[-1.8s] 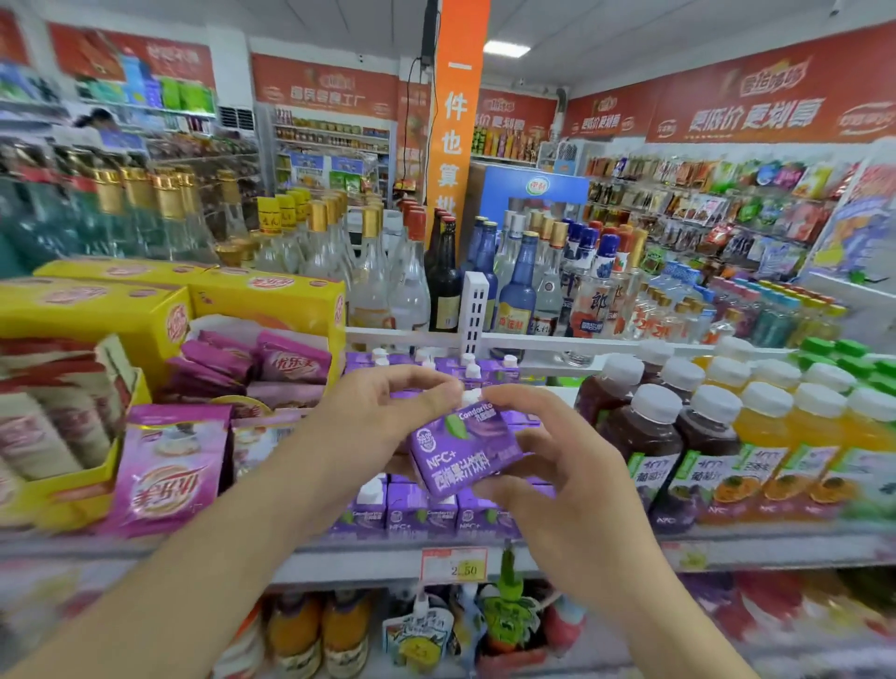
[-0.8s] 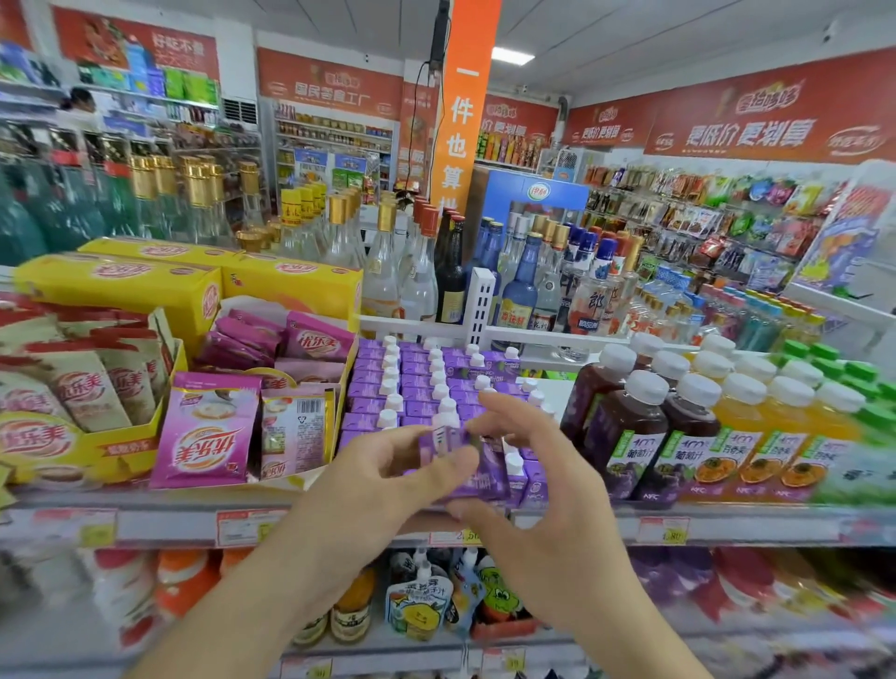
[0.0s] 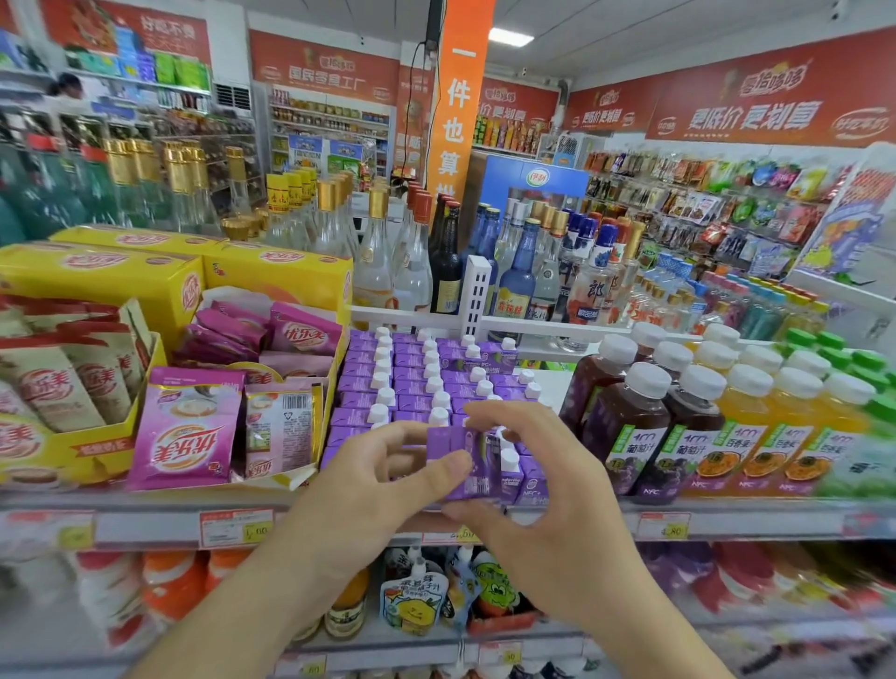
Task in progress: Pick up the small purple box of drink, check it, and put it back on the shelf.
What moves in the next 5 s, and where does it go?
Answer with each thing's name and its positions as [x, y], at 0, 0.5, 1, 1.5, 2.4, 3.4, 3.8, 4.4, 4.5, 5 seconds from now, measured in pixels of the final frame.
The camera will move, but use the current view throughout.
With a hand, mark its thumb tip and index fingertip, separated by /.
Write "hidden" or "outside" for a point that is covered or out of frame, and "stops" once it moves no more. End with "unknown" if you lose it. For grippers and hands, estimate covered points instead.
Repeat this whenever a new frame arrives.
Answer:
small purple juice carton with white cap: [463, 462] [457, 451] [465, 463] [482, 419] [467, 352] [463, 364] [463, 364] [463, 364] [463, 364] hidden
small purple juice carton with white cap: hidden hidden hidden hidden hidden hidden [471, 348] [494, 310] [503, 313] [483, 383]
left hand: [473, 454]/[458, 436] [419, 432]/[449, 441] [436, 473]/[446, 435] [490, 410]/[498, 383] [471, 357]/[478, 332] [480, 345]/[482, 340] [478, 346]/[480, 346] [489, 281]/[500, 280] [496, 279]/[510, 278] [487, 331]/[488, 325]
right hand: [455, 500]/[471, 418] [478, 482]/[496, 411] [485, 498]/[492, 412] [516, 446]/[500, 367] [580, 352]/[574, 320] [582, 362]/[574, 334] [584, 362]/[575, 330] [584, 357]/[585, 315] [570, 349]/[572, 300] [500, 423]/[505, 355]

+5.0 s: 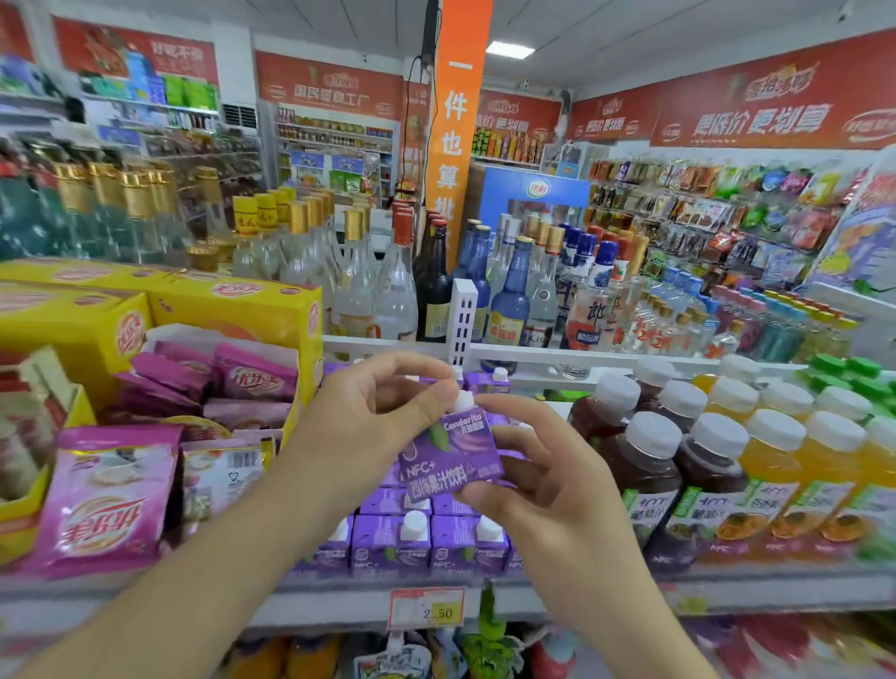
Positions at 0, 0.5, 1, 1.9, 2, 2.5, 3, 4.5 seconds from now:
small purple juice carton with white cap: [449, 451] [413, 498] [387, 522] [358, 550] [364, 551] [382, 551] [403, 560] [464, 423]
left hand: [451, 388]/[457, 378] [373, 491]/[379, 478] [382, 523]/[396, 481] [362, 545]/[378, 504] [349, 531]/[379, 502] [344, 525]/[387, 495] [339, 544]/[381, 515] [457, 441]/[462, 412]
right hand: [473, 496]/[476, 416] [421, 550]/[451, 460] [375, 580]/[397, 482] [361, 604]/[371, 494] [355, 616]/[379, 474] [366, 615]/[407, 488] [457, 511]/[434, 525] [549, 458]/[537, 406]

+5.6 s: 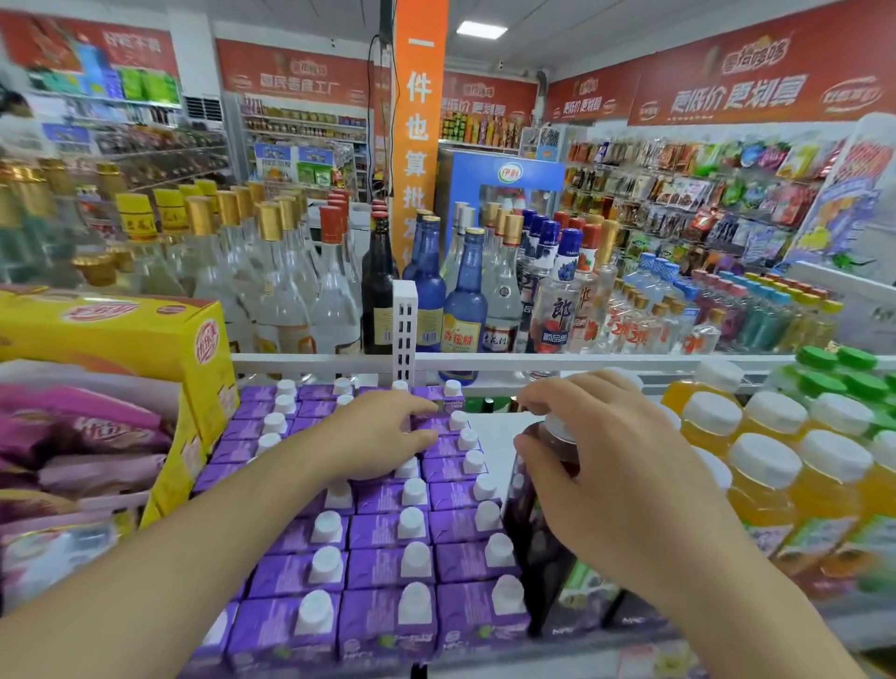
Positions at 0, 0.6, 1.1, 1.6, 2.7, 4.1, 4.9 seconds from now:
small purple juice carton with white cap: hidden [302, 396] [313, 395] [314, 392] [156, 654] outside [191, 663]
left hand: [437, 428]/[440, 404] [312, 526]/[325, 471] [306, 522]/[319, 465] [307, 527]/[308, 449] outside/[143, 546] outside/[235, 631] [113, 670]/[208, 609]
right hand: [528, 449]/[523, 413] [343, 418]/[337, 393] [337, 400]/[339, 402] [344, 360]/[336, 366] outside/[207, 584] outside/[222, 610] outside/[276, 553]

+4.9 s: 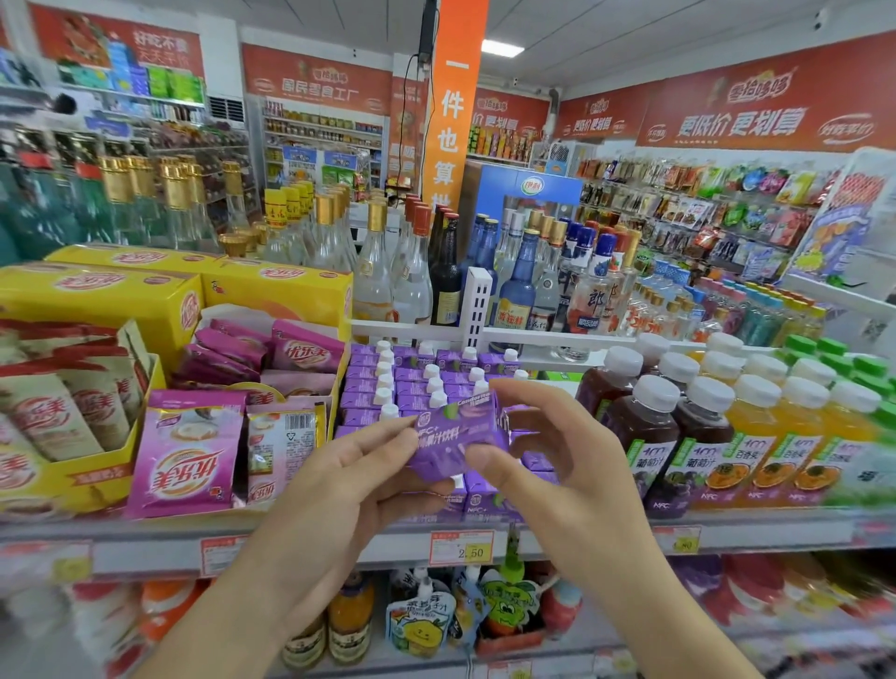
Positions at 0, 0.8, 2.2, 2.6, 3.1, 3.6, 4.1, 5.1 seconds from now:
small purple juice carton with white cap: [456, 435] [470, 431] [505, 364] [510, 364] hidden hidden hidden hidden
small purple juice carton with white cap: hidden hidden hidden hidden hidden [400, 359] [406, 333] [426, 443]
left hand: [412, 440]/[438, 428] [474, 454]/[465, 394] [513, 369]/[510, 355] [502, 365]/[502, 358] [427, 418]/[421, 410] [423, 418]/[423, 410] [414, 418]/[421, 404] [437, 482]/[427, 400]
right hand: [472, 447]/[492, 388] [498, 467]/[499, 419] [593, 348]/[590, 338] [591, 344]/[587, 325] [429, 342]/[411, 335] [393, 356]/[381, 350] [425, 312]/[414, 304] [451, 489]/[460, 406]

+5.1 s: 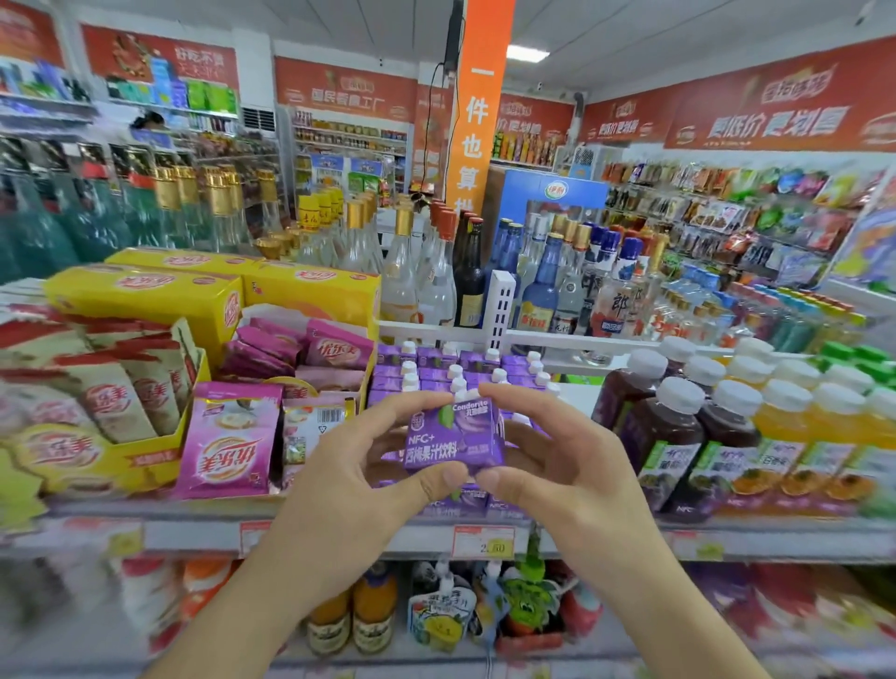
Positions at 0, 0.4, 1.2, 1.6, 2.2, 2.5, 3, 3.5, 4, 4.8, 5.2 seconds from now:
small purple juice carton with white cap: [454, 434] [461, 445] [467, 451] [465, 438] [478, 439] [485, 442] [491, 435] [488, 424] [489, 338] [480, 356] [480, 356]
left hand: [464, 470]/[455, 394] [478, 447]/[454, 413] [467, 456]/[460, 428] [421, 431]/[445, 422] [443, 440]/[476, 445] [456, 412]/[456, 479] [478, 463]/[470, 395] [491, 441]/[492, 387] [501, 341]/[498, 324] [492, 369]/[491, 356] [478, 398]/[475, 368]
right hand: [476, 478]/[486, 400] [450, 485]/[465, 386] [461, 499]/[478, 407] [485, 478]/[498, 406] [495, 458]/[516, 400] [515, 434]/[508, 432] [511, 459]/[524, 413] [506, 452]/[523, 404] [605, 346]/[602, 309] [597, 348]/[597, 332] [540, 336]/[542, 320]

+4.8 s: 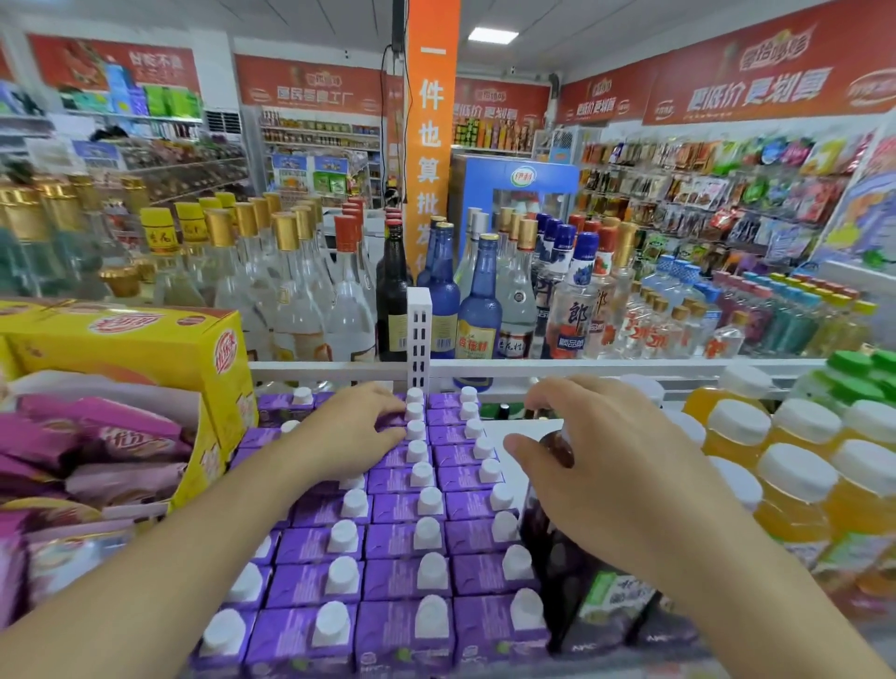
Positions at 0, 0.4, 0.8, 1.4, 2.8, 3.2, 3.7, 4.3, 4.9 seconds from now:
small purple juice carton with white cap: [284, 405] [284, 405] [284, 405] [280, 389] outside outside outside outside outside
left hand: [402, 425]/[407, 402] [354, 490]/[361, 437] [290, 537]/[323, 491] [295, 529]/[321, 508] outside outside outside outside outside/[117, 647]
right hand: [505, 422]/[514, 388] [414, 412]/[427, 379] [301, 399]/[298, 380] [300, 371]/[300, 370] outside outside outside outside/[279, 660] outside

